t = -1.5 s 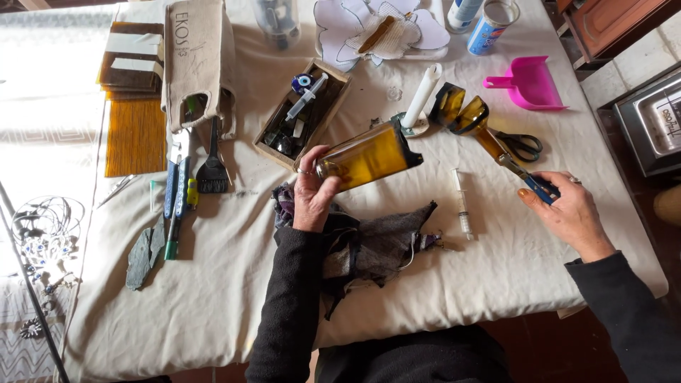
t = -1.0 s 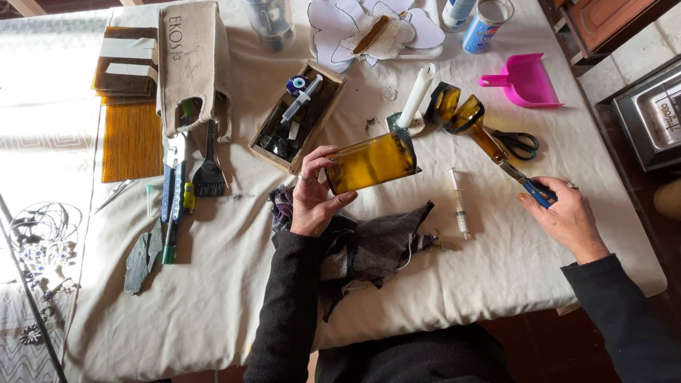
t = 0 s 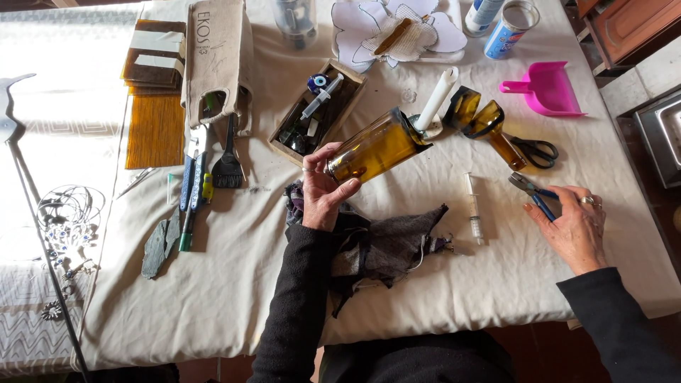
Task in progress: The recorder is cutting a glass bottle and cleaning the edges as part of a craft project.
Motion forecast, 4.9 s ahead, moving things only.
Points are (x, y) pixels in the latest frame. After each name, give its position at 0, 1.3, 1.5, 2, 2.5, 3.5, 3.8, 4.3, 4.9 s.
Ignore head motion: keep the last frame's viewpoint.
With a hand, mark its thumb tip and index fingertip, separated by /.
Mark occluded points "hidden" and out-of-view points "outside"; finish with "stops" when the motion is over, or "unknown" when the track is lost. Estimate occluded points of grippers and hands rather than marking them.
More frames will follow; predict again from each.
amber cut glass bottle body: (378, 147) (375, 154) (375, 154) (373, 157) (375, 154) (331, 120) (253, 139) (205, 103) (319, 199)
grey cloth rag: (372, 248) (372, 248) (372, 248) (372, 248) (372, 248) (372, 239) (346, 239) (323, 229) (394, 233)
pen-shaped glass cutter: hidden hidden hidden hidden hidden hidden hidden (407, 266) (412, 245)
left hand: (358, 182)/(334, 152) (369, 186)/(341, 162) (370, 186)/(343, 162) (371, 187)/(346, 164) (363, 176)/(337, 156) (303, 156)/(320, 137) (244, 184)/(259, 154) (201, 154)/(215, 124) (307, 241)/(301, 206)
right hand: (527, 208)/(549, 193) (533, 208)/(555, 189) (534, 208)/(557, 190) (531, 212)/(557, 193) (531, 209)/(555, 192) (372, 264)/(363, 248) (392, 231)/(393, 210) (352, 184)/(344, 193) (494, 182)/(504, 173)

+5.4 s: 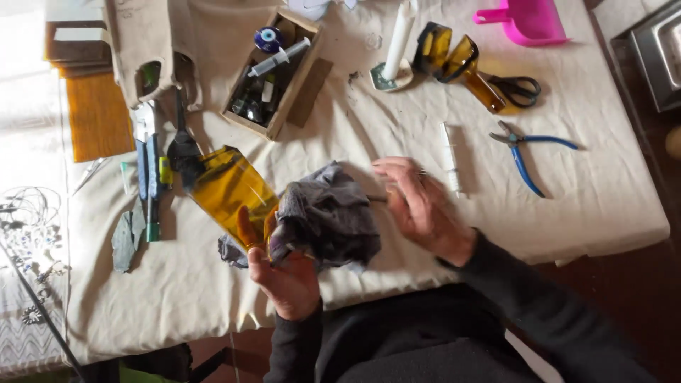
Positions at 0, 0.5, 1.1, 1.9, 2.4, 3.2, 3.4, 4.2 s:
amber cut glass bottle body: (229, 194) (271, 203) (283, 206) (353, 205) (350, 205) (338, 203) (336, 196) (352, 194)
grey cloth rag: (322, 218) (322, 218) (343, 196) (309, 198) (317, 195) (315, 200) (308, 198) (310, 197)
pen-shaped glass cutter: (379, 199) (374, 105) (357, 83) stops
left hand: (254, 254)/(246, 209) (272, 249)/(268, 209) (265, 252)/(263, 201) (367, 238)/(333, 212) (349, 231)/(329, 209) (335, 228)/(317, 207) (351, 226)/(311, 203) (357, 234)/(338, 203)
right hand: (384, 207)/(370, 187) (387, 133)/(397, 138) (409, 136)/(412, 100) (378, 162)/(381, 158) (390, 150)/(393, 144) (409, 143)/(408, 132) (415, 152)/(415, 143) (368, 150)/(363, 143)

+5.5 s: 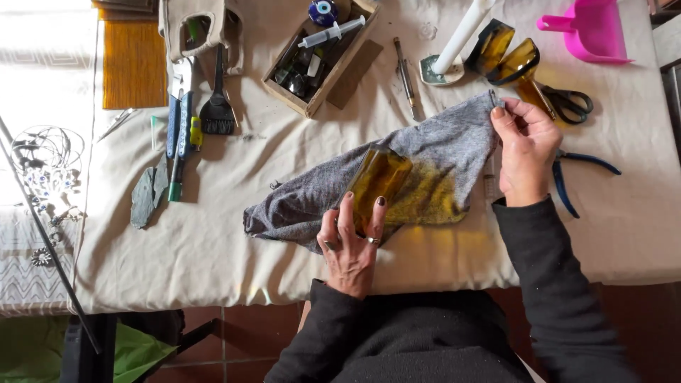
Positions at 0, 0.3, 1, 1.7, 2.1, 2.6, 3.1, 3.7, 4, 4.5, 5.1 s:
amber cut glass bottle body: (375, 189) (385, 197) (385, 200) (390, 190) (388, 191) (383, 185) (375, 194) (380, 194) (357, 183) (350, 177) (343, 174)
grey cloth rag: (399, 179) (341, 196) (349, 196) (352, 198) (351, 197) (354, 193) (341, 194) (344, 197) (332, 196) (348, 205) (352, 207)
left hand: (358, 229)/(378, 204) (397, 238)/(386, 206) (387, 233)/(378, 206) (392, 228)/(401, 212) (391, 229)/(398, 212) (382, 227)/(358, 191) (379, 231)/(376, 205) (375, 234)/(365, 202) (366, 215)/(334, 188) (322, 190)/(324, 185) (317, 189)/(320, 190)
right hand: (493, 116)/(496, 107) (396, 199)/(392, 185) (452, 148)/(454, 140) (422, 164)/(419, 153) (418, 159)/(415, 150) (456, 177)/(464, 159) (402, 211)/(396, 203) (415, 166)/(411, 157) (402, 183)/(395, 174) (384, 185)/(380, 175) (385, 159)/(377, 146)

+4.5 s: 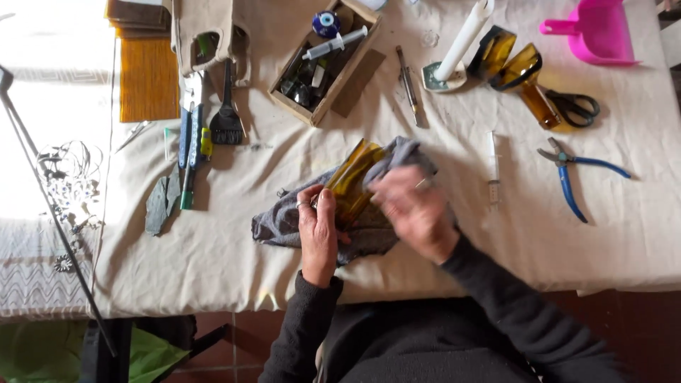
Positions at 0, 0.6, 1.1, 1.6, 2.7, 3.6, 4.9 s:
amber cut glass bottle body: (353, 181) (347, 178) (348, 185) (367, 123) (359, 123) stops
blue-handled pliers: (569, 168) (569, 168) (569, 168) (569, 168) (569, 168) (581, 169) outside
grey cloth rag: (351, 207) (356, 210) (369, 204) (428, 189) (411, 196) stops
left hand: (325, 193)/(328, 189) (321, 193)/(324, 193) (313, 198)/(317, 193) (361, 165)/(337, 121) (349, 172)/(326, 136) (455, 226)/(468, 213) (463, 234)/(473, 221)
right hand: (385, 188)/(380, 178) (387, 163)/(378, 150) (417, 151)/(414, 142) (574, 132)/(579, 122) (555, 113)/(562, 110) (582, 205)/(610, 171) outside

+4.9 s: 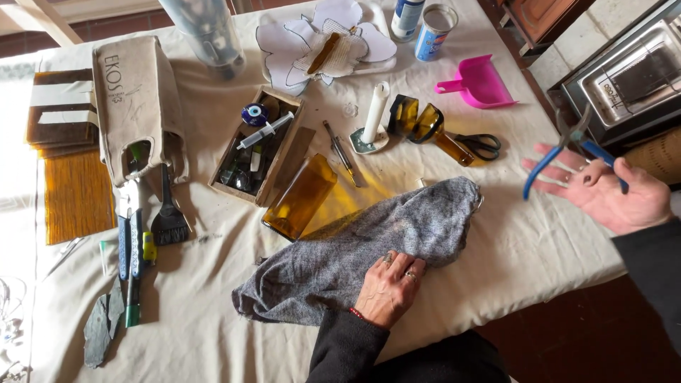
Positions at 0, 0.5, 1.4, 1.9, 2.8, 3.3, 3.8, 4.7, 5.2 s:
blue-handled pliers: (575, 149) (504, 140) (435, 134) (434, 132) (411, 223) (405, 245) (413, 246) stops
grey cloth rag: (362, 250) (362, 250) (362, 250) (362, 250) (357, 253) (382, 242) (392, 236) (391, 234) (400, 231)
amber glass ring offcut: (403, 115) (403, 115) (403, 115) (407, 116) (351, 213) (355, 225) (360, 220) (360, 217) (372, 219)
left hand: (415, 276)/(421, 262) (414, 277)/(420, 266) (414, 278)/(420, 265) (416, 277)/(421, 264) (254, 278)/(233, 282) (322, 271)/(313, 255) (349, 258)/(351, 229) (352, 265)/(355, 233) (348, 210)/(346, 215)
right hand: (622, 163)/(587, 182) (526, 172)/(510, 180) (450, 154)/(450, 146) (449, 152)/(442, 122) (436, 240)/(401, 219) (429, 256)/(397, 235) (432, 255)/(402, 234) (430, 253)/(404, 233) (434, 260)/(401, 233)

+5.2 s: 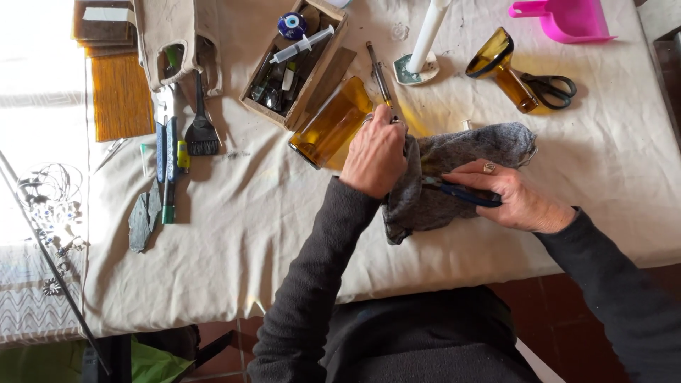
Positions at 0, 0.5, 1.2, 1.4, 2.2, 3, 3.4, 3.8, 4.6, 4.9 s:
blue-handled pliers: (458, 190) (459, 188) (469, 181) (468, 179) (470, 177) (474, 183) (465, 187) (460, 187) (462, 182) (459, 178)
amber glass ring offcut: (418, 157) (408, 150) (429, 149) (427, 147) (414, 157) (409, 158) (405, 157) (410, 149) hidden hidden
left hand: (394, 144)/(391, 150) (389, 206)/(402, 172) (416, 187)/(426, 153) (413, 199)/(425, 164) (410, 214)/(422, 185) (411, 201)/(406, 182) (407, 202)/(404, 185) (421, 204)/(435, 171) (408, 188)/(419, 164) (406, 180)/(414, 143)
right hand: (478, 209)/(447, 176) (477, 202)/(452, 175) (484, 197)/(465, 186) (486, 196)/(467, 185) (492, 193)/(471, 185) (487, 204)/(467, 204) (471, 209)/(456, 208) (465, 201)/(456, 200) (474, 196)/(459, 195) (470, 195)/(454, 189)

